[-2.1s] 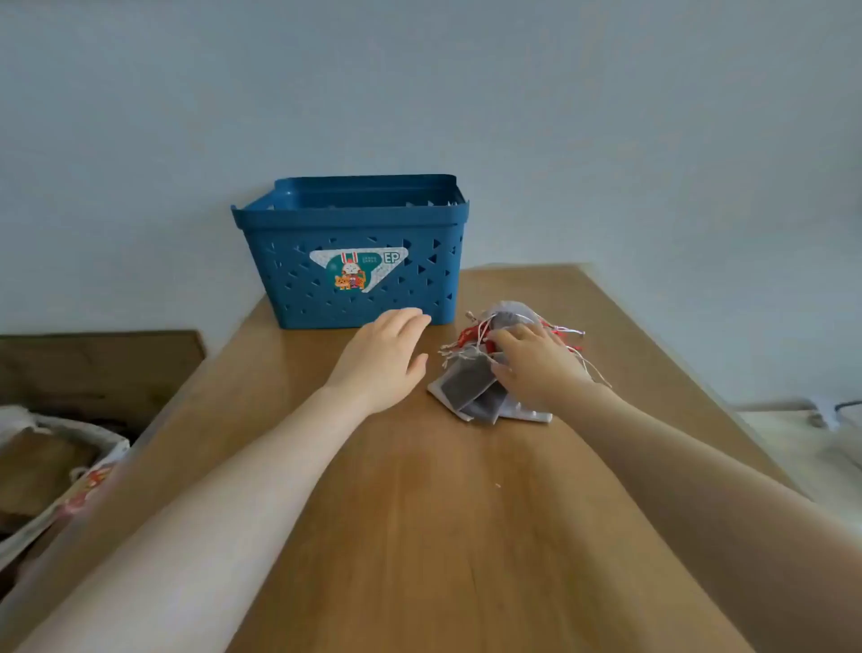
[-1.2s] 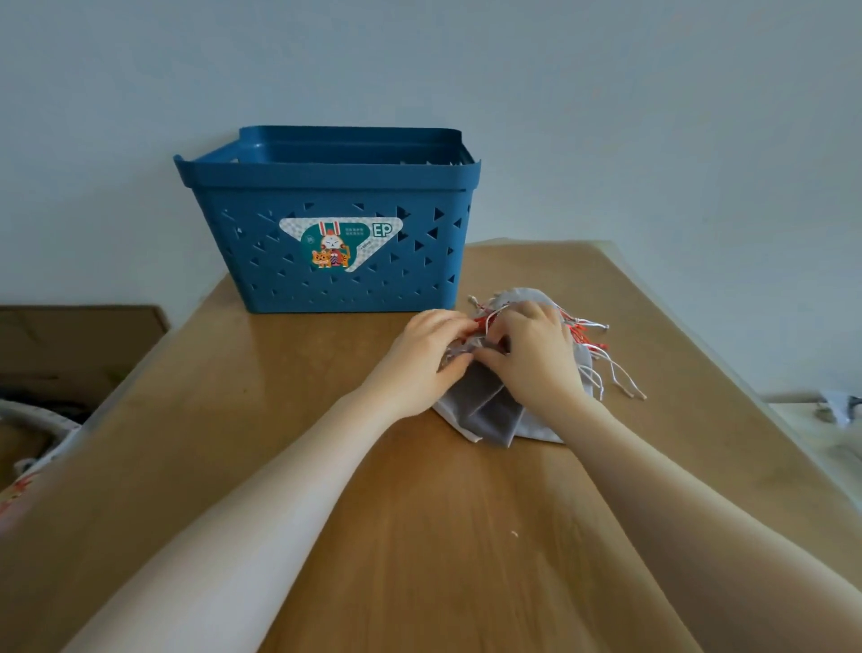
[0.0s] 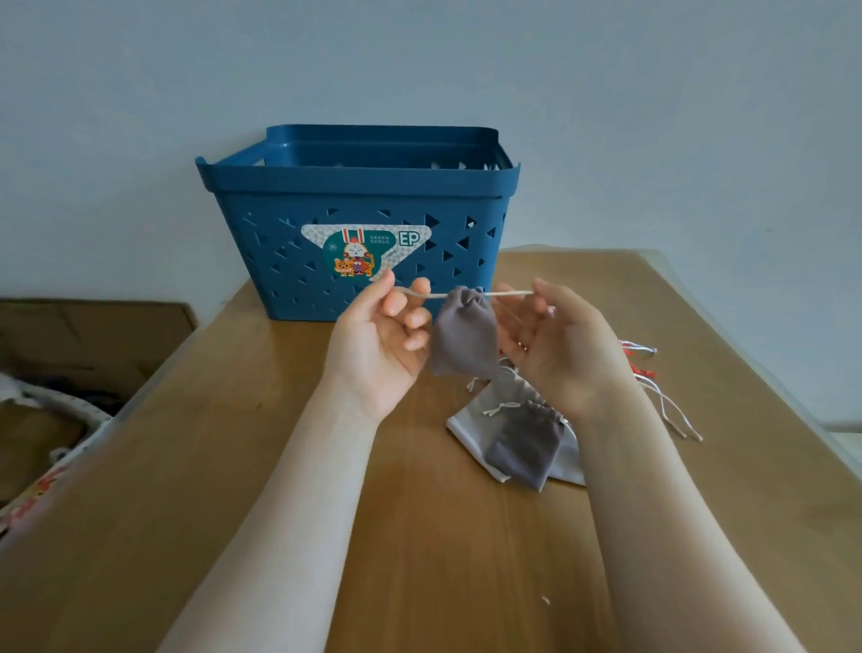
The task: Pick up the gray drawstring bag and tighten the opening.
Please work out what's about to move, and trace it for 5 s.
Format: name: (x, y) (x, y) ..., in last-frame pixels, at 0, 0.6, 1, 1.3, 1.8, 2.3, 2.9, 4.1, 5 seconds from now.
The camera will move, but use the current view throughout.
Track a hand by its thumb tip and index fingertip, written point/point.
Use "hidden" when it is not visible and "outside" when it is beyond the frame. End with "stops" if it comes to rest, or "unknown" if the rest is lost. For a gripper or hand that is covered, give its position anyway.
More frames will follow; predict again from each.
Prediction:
small dark gray drawstring bag: (463, 334) (479, 380) (459, 390) (467, 342) (480, 362) (479, 370) (468, 371) (481, 371) (474, 367)
left hand: (392, 272)/(391, 310) (437, 268)/(443, 325) (468, 281)/(472, 286) (473, 306)/(479, 307) (458, 298)/(464, 311) (456, 324)/(454, 351) (461, 297)/(466, 341) (460, 303)/(474, 324) (467, 282)/(469, 251)
right hand: (525, 282)/(543, 312) (468, 300)/(465, 330) (468, 294)/(463, 325) (474, 289)/(460, 306) (515, 315)/(491, 302) (488, 309)/(444, 302) (469, 314)/(456, 313) (468, 321)/(472, 330) (482, 288)/(469, 295)

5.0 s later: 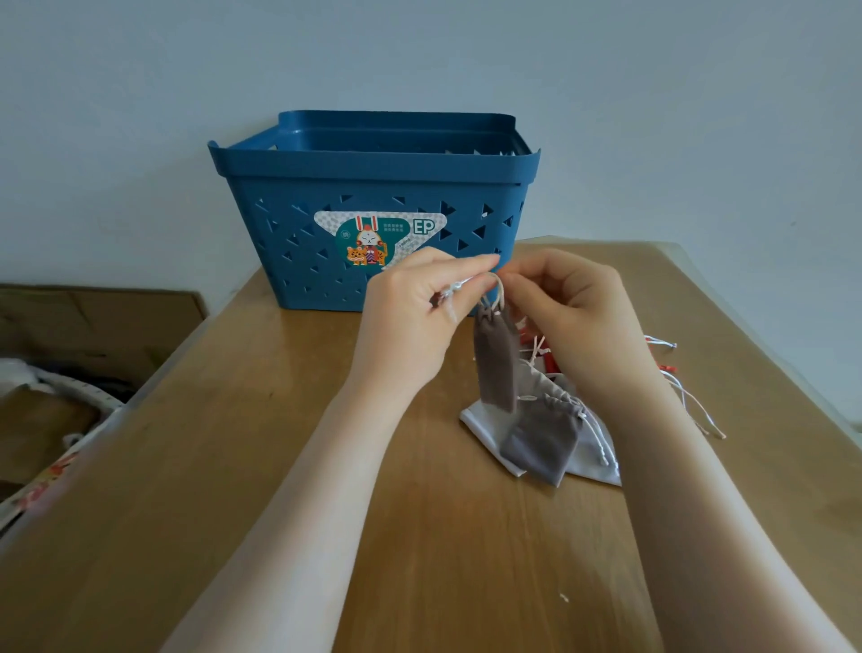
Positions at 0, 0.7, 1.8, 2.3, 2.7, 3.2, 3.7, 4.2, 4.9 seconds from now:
small dark gray drawstring bag: (496, 358) (475, 352) (520, 351) (484, 343) (483, 357) (477, 353) (507, 347) (492, 339) (497, 341)
left hand: (488, 270)/(490, 238) (431, 253)/(473, 322) (481, 293)/(491, 329) (475, 270)/(489, 293) (483, 267)/(488, 296) (468, 268)/(468, 306) (483, 279)/(498, 294) (470, 290)/(480, 299) (471, 283)/(482, 283)
right hand: (502, 277)/(489, 284) (492, 283)/(510, 309) (499, 289)/(495, 299) (481, 285)/(483, 295) (485, 293)/(493, 298) (473, 294)/(472, 277) (498, 284)/(504, 265) (486, 294)/(470, 288) (487, 282)/(478, 278)

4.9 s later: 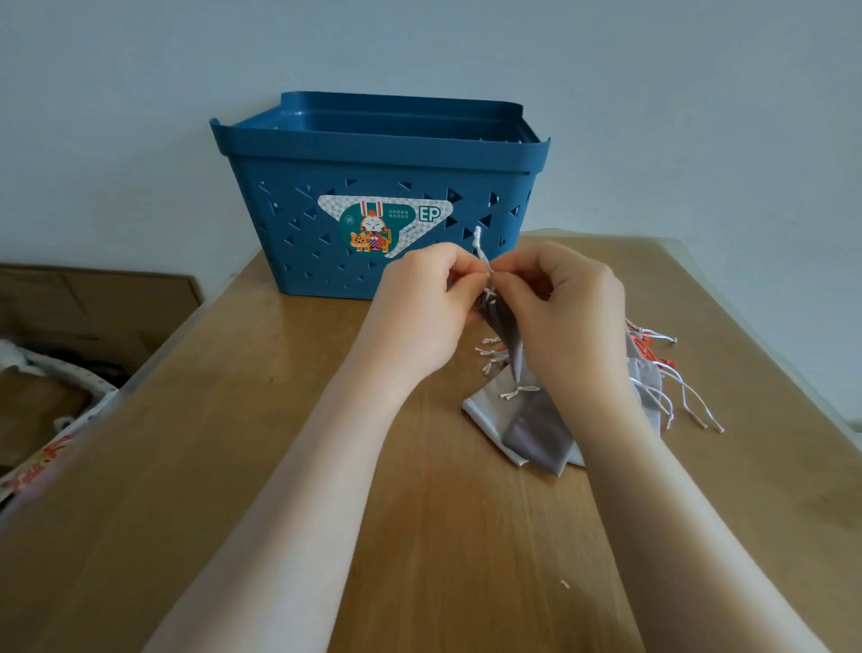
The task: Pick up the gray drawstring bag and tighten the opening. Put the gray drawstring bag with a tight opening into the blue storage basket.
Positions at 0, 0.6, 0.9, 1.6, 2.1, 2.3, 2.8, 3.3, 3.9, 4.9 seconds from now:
small dark gray drawstring bag: (505, 330) (489, 327) (494, 285) (503, 288) (508, 304) (519, 295) (506, 308) (479, 289) (505, 246) hidden
left hand: (481, 271)/(492, 271) (484, 258)/(492, 263) (483, 232)/(481, 240) (498, 253)/(501, 249) (495, 248)/(503, 261) (496, 255)/(510, 265) (498, 273)/(516, 271) (477, 231)/(490, 236) (507, 249)/(514, 214) (478, 232)/(506, 240)
right hand: (497, 270)/(488, 266) (508, 263)/(499, 263) (503, 252)/(500, 263) (510, 263)/(500, 276) (520, 267)/(536, 250) (548, 260)/(588, 250) (544, 272)/(554, 258) (491, 273)/(487, 287) (558, 229)/(536, 237) (525, 314)/(534, 326)

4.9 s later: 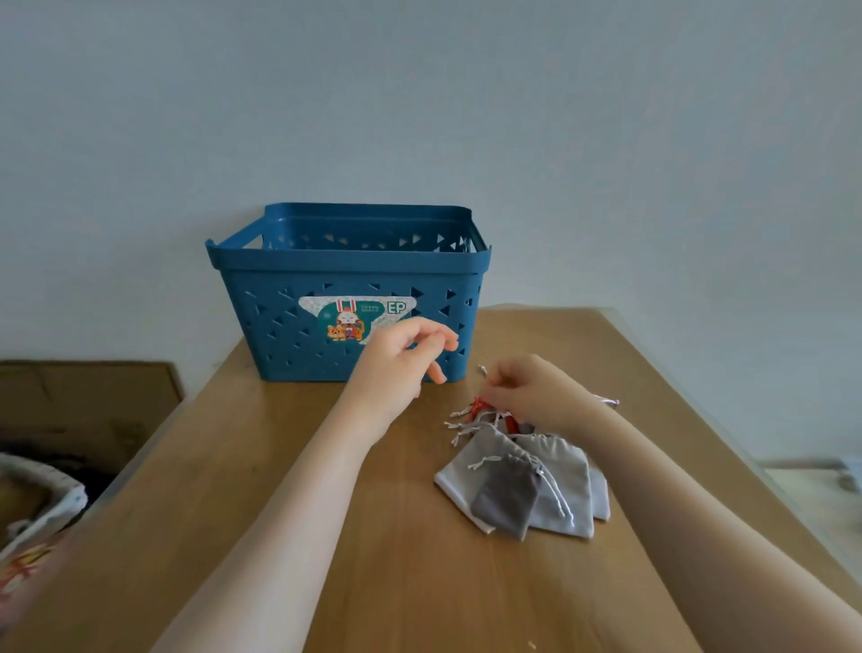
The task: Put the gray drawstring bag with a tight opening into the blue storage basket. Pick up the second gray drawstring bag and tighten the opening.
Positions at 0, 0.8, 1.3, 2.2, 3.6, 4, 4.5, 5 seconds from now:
small dark gray drawstring bag: (508, 494) (484, 440) (472, 413) (467, 427) (460, 425) (465, 435) (476, 434) (469, 418)
left hand: (435, 332)/(458, 338) (486, 395)/(500, 389) (446, 385)/(459, 389) (412, 361)/(411, 394) (424, 349)/(436, 365) (448, 383)/(457, 395) (467, 395)/(473, 416) (453, 379)/(465, 389)
right hand: (481, 393)/(490, 404) (489, 411)/(486, 408) (505, 393)/(507, 409) (501, 355)/(485, 381) (462, 374)/(452, 376) (466, 373)/(445, 368) (467, 377)/(444, 351) (456, 398)/(456, 391)

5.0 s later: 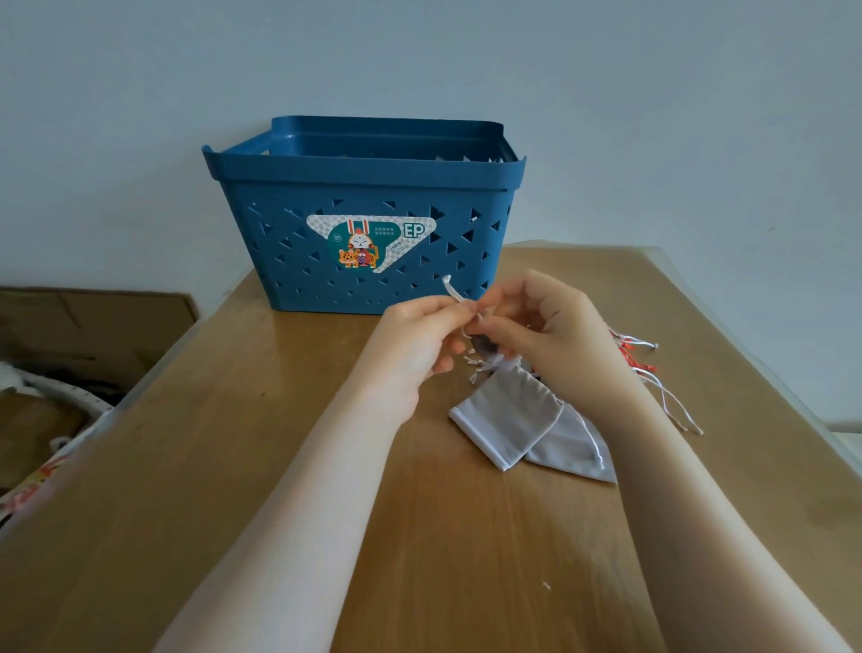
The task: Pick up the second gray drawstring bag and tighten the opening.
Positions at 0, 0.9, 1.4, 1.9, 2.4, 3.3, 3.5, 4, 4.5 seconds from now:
small dark gray drawstring bag: (490, 346) (497, 352) (494, 348) (490, 355) (502, 343) (483, 352) (494, 343) (468, 342) (487, 383)
left hand: (473, 304)/(487, 315) (470, 310)/(481, 303) (479, 296)/(482, 299) (486, 306)/(486, 302) (463, 300)/(444, 333) (467, 263)/(497, 292) (500, 307)/(496, 296) (466, 284)/(482, 295) (483, 303)/(490, 349)
right hand: (476, 323)/(477, 315) (488, 325)/(484, 327) (496, 301)/(486, 311) (509, 301)/(505, 307) (547, 291)/(550, 333) (483, 307)/(492, 316) (504, 298)/(512, 303) (496, 285)/(498, 294) (484, 317)/(492, 320)

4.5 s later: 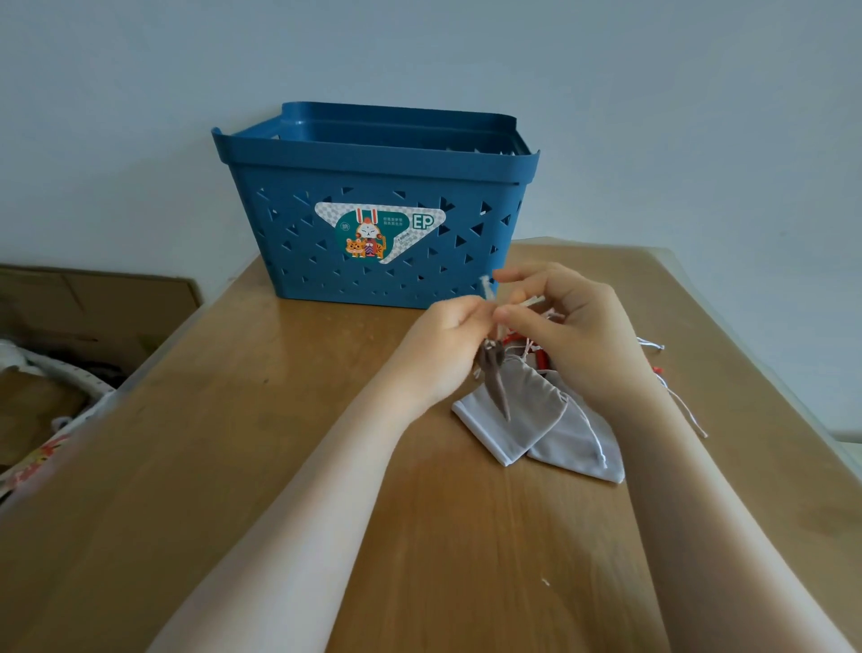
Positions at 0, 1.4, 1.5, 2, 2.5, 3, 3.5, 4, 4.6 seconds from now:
small dark gray drawstring bag: (493, 377) (512, 348) (512, 351) (511, 341) (512, 338) (489, 329) (490, 311) (493, 321) (513, 332)
left hand: (492, 297)/(497, 343) (497, 300)/(506, 316) (499, 295)/(505, 314) (501, 301)/(505, 327) (508, 309)/(525, 323) (497, 303)/(495, 312) (488, 293)/(504, 301) (500, 295)/(508, 310) (499, 312)/(495, 311)
right hand: (492, 311)/(501, 314) (503, 312)/(497, 313) (514, 306)/(502, 308) (500, 310)/(504, 323) (513, 304)/(519, 315) (513, 311)/(505, 318) (511, 293)/(502, 295) (503, 305)/(504, 315) (503, 309)/(505, 320)

